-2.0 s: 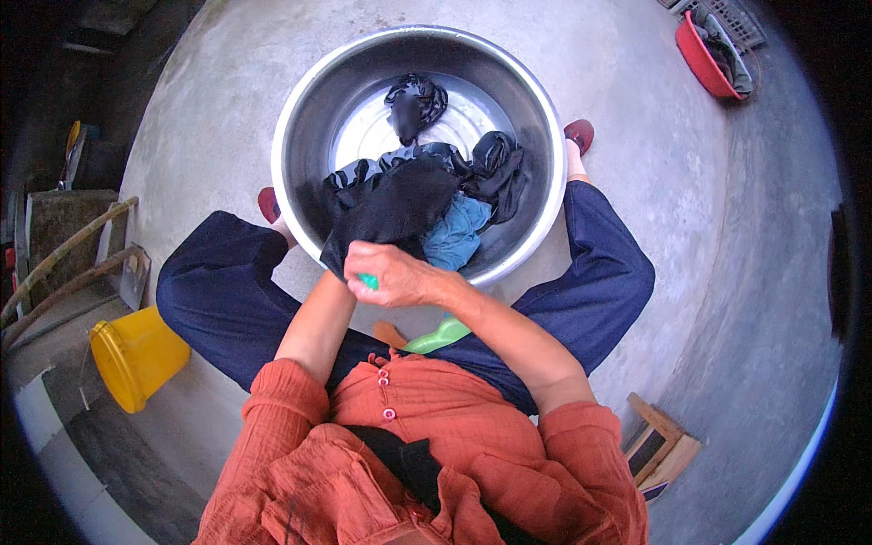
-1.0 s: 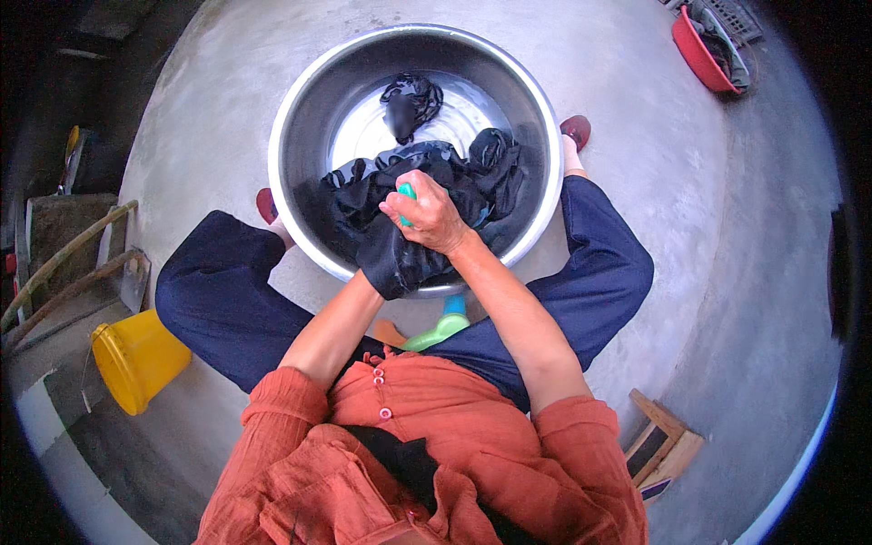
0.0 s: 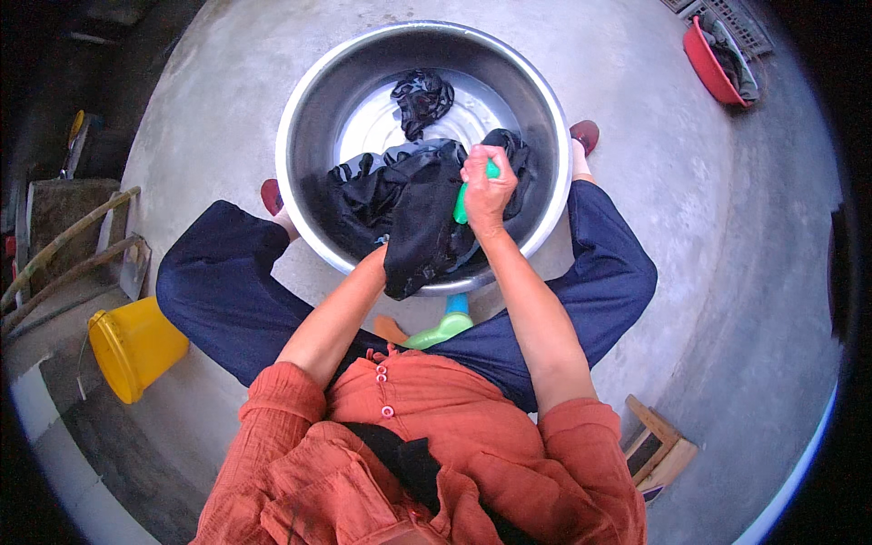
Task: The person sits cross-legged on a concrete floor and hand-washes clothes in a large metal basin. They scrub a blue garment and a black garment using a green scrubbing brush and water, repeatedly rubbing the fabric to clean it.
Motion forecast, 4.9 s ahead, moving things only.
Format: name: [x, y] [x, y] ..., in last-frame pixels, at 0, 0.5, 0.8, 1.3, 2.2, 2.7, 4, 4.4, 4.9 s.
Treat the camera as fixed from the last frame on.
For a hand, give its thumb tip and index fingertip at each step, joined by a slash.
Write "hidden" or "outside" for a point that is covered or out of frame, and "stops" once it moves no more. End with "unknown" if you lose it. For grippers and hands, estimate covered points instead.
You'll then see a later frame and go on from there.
green scrubbing brush: [474, 191] [456, 198] [468, 170] [465, 214] [418, 223] [448, 191] [492, 197] [487, 208] [459, 215]
black garment: [422, 211] [423, 204] [427, 206] [420, 204] [417, 190] [417, 192] [423, 198] [414, 187] [419, 179]
left hand: [445, 223]/[452, 207] [438, 263]/[444, 252] [445, 253]/[455, 237] [443, 223]/[450, 207] [406, 181]/[432, 177] [416, 187]/[435, 188] [412, 177]/[421, 191] [379, 186]/[371, 163] [385, 159]/[409, 173]
right hand: [467, 150]/[466, 157] [443, 163]/[442, 170] [447, 154]/[454, 158] [437, 187]/[440, 187] [417, 183]/[424, 183] [427, 171]/[431, 174] [493, 165]/[500, 166] [489, 174]/[498, 177] [427, 200]/[431, 198]

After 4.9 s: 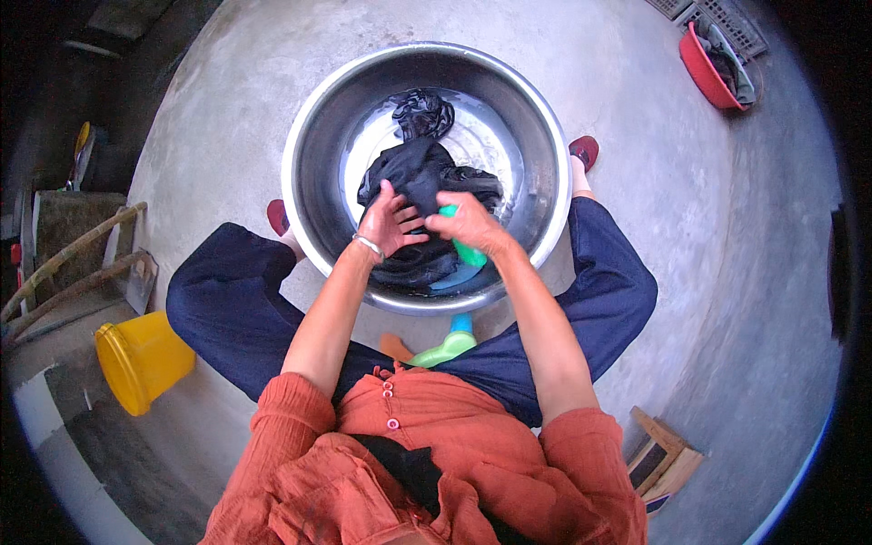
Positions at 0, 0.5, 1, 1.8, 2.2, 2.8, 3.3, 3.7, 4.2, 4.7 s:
green scrubbing brush: [462, 237] [447, 210] [465, 187] [490, 219] [418, 252] [412, 238] [428, 212] [432, 209] [376, 262] [415, 221]
black garment: [422, 202] [407, 204] [413, 206] [425, 206] [426, 204] [426, 200] [421, 204] [424, 206] [400, 214] [399, 244]
left hand: [389, 182]/[413, 194] [431, 218]/[440, 193] [430, 217]/[439, 214] [408, 200]/[436, 196] [394, 205]/[416, 214] [417, 221]/[431, 216] [411, 211]/[428, 208] [366, 168]/[409, 166] [390, 236]/[397, 221] [421, 264]/[425, 236]
right hand: [430, 222]/[434, 220] [439, 182]/[443, 184] [448, 173]/[451, 170] [462, 181]/[465, 185] [383, 231]/[391, 228] [399, 233]/[404, 219] [418, 204]/[416, 201] [408, 210]/[410, 193] [347, 272]/[349, 270] [398, 202]/[402, 198]

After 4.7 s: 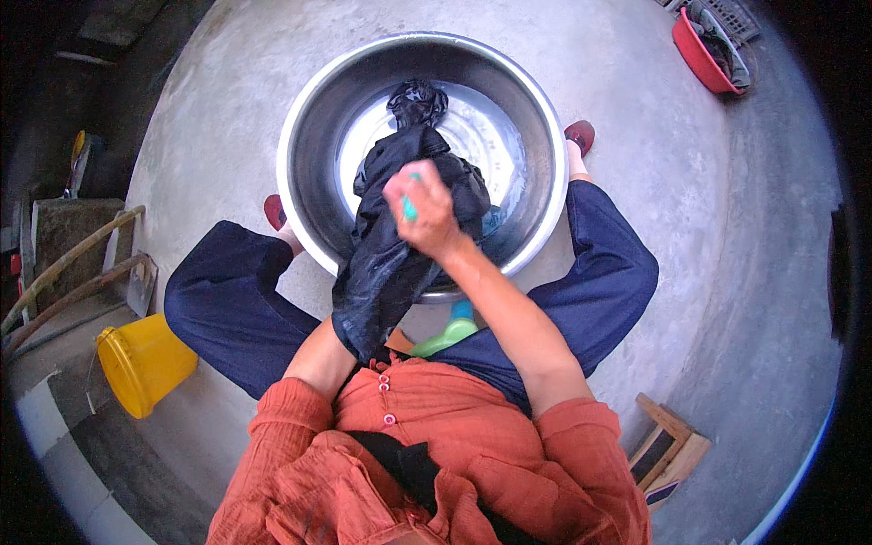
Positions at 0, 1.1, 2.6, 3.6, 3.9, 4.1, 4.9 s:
green scrubbing brush: [410, 206] [417, 217] [358, 273] [432, 186] [406, 225] [462, 175] [426, 201]
black garment: [395, 232] [401, 232] [396, 214] [392, 219] [403, 205] [403, 217] [406, 182]
left hand: [418, 251]/[421, 222] [390, 211]/[382, 204] [408, 221]/[405, 185] [403, 221]/[420, 191] [407, 231]/[410, 209] [414, 210]/[430, 189] [377, 184]/[401, 177]
right hand: [392, 188]/[396, 183] [393, 204]/[399, 205] [345, 285]/[342, 262] [411, 176]/[414, 174] [395, 201]/[399, 201] [439, 166]/[441, 166] [411, 206]/[412, 183]

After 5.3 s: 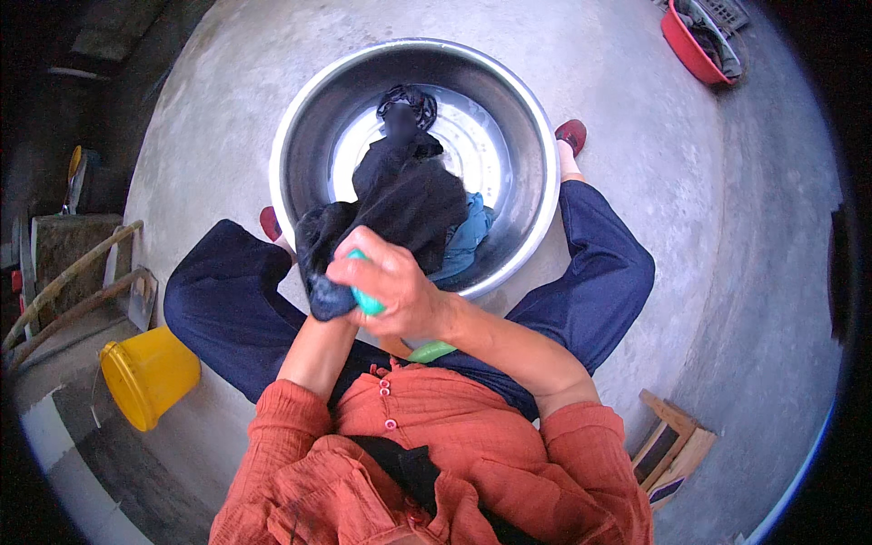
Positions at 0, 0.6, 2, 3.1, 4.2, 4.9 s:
green scrubbing brush: [364, 286] [358, 280] [395, 228] [409, 226] [386, 242] [405, 243]
black garment: [395, 207] [405, 206] [415, 202] [401, 195] [405, 207] [394, 201]
left hand: [347, 230]/[359, 223] [390, 234]/[393, 228] [397, 227]/[391, 219] [388, 218]/[389, 198] [415, 221]/[406, 196] [394, 206]/[391, 187]
right hand: [341, 305]/[333, 277] [347, 284]/[344, 260] [375, 219]/[379, 217] [397, 234]/[392, 215] [376, 236]/[371, 232] [384, 265]/[395, 229]

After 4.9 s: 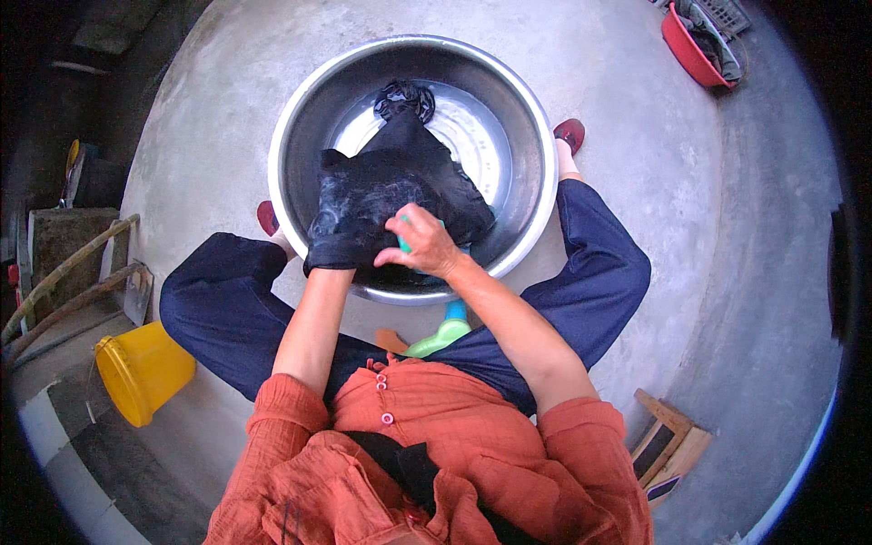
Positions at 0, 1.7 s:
green scrubbing brush: [405, 237] [378, 260]
left hand: [394, 200]/[392, 181] [382, 222]/[359, 218]
right hand: [384, 259]/[395, 224] [359, 264]/[352, 250]

